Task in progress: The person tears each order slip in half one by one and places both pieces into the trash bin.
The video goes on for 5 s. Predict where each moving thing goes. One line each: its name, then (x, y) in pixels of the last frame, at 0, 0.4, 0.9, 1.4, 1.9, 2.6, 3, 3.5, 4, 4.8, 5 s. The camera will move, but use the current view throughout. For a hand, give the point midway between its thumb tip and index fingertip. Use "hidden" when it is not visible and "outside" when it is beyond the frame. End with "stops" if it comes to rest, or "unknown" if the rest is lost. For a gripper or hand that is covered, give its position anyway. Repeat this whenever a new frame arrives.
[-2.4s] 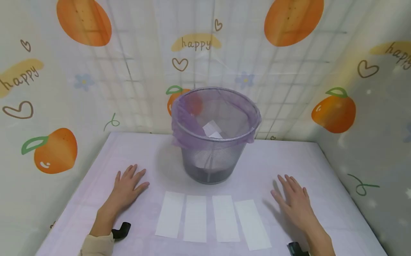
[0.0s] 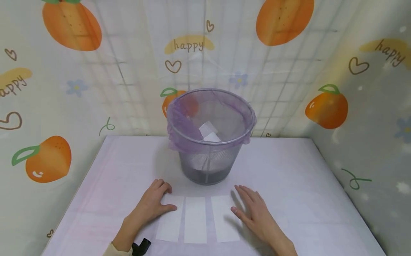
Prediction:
white paper order slip: (170, 219) (170, 220) (170, 221) (170, 218) (166, 212) (170, 200) (179, 198) (194, 201) (200, 204) (210, 207) (208, 212)
left hand: (188, 197) (187, 202) (185, 202) (187, 199) (179, 192) (179, 185) (186, 184) (201, 187) (205, 188) (211, 201) (213, 203)
right hand: (245, 195) (246, 194) (247, 194) (247, 194) (247, 194) (247, 195) (247, 195) (237, 199) (226, 203) (236, 196) (233, 199)

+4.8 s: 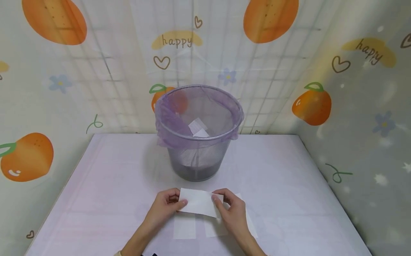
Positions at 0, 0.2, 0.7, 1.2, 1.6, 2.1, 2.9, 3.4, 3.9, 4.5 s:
white paper order slip: (200, 203) (197, 207) (193, 216) (194, 222) (194, 223) (194, 224) (196, 225) (196, 221) (201, 207) (204, 191)
left hand: (200, 197) (202, 199) (204, 201) (205, 207) (207, 208) (207, 208) (209, 209) (209, 205) (213, 192) (217, 178)
right hand: (225, 192) (222, 195) (217, 202) (212, 207) (212, 208) (212, 207) (212, 209) (211, 206) (216, 193) (220, 179)

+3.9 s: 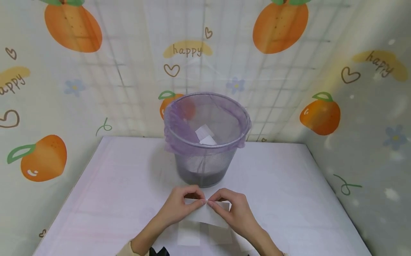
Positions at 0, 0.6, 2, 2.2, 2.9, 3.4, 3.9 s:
white paper order slip: (206, 213) (209, 197) (215, 169) (215, 167) (216, 153) (216, 140) (217, 133)
left hand: (219, 198) (223, 185) (227, 158) (227, 155) (230, 142) (228, 129) (230, 121)
right hand: (221, 200) (226, 186) (234, 160) (234, 157) (235, 144) (234, 131) (235, 123)

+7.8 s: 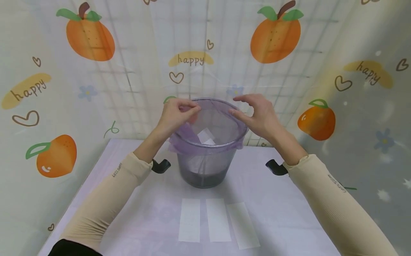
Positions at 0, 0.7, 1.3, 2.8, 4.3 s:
left hand: (213, 110) (203, 113) (187, 111) (168, 123) (177, 155)
right hand: (244, 107) (272, 113) (288, 117) (286, 132) (269, 172)

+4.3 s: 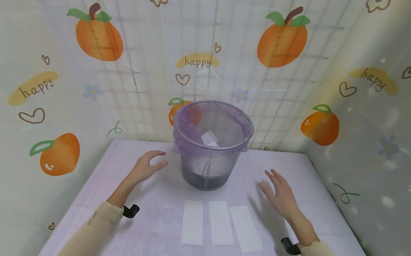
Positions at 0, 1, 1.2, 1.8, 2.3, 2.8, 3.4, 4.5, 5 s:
white paper order slip: (193, 222) (193, 222) (193, 222) (193, 222) (193, 222) (193, 222) (193, 222) (193, 221) (196, 214)
left hand: (181, 157) (182, 178) (181, 180) (183, 183) (194, 189) (205, 198) (213, 207) (212, 205) (212, 202)
right hand: (273, 176) (269, 193) (270, 195) (270, 196) (260, 197) (246, 203) (223, 214) (220, 217) (223, 213)

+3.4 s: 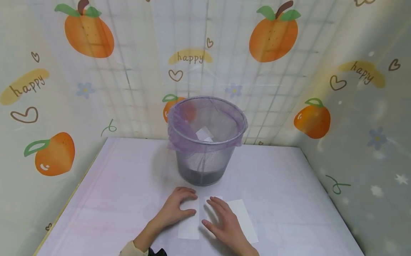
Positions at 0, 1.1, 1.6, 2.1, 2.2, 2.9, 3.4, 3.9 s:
white paper order slip: (189, 218) (189, 216) (192, 209) (196, 214) (200, 214) (204, 221) (203, 221) (201, 224)
left hand: (209, 202) (208, 199) (208, 197) (211, 199) (211, 199) (214, 211) (213, 207) (213, 210)
right hand: (219, 207) (215, 211) (218, 207) (222, 209) (225, 207) (227, 205) (225, 207) (221, 210)

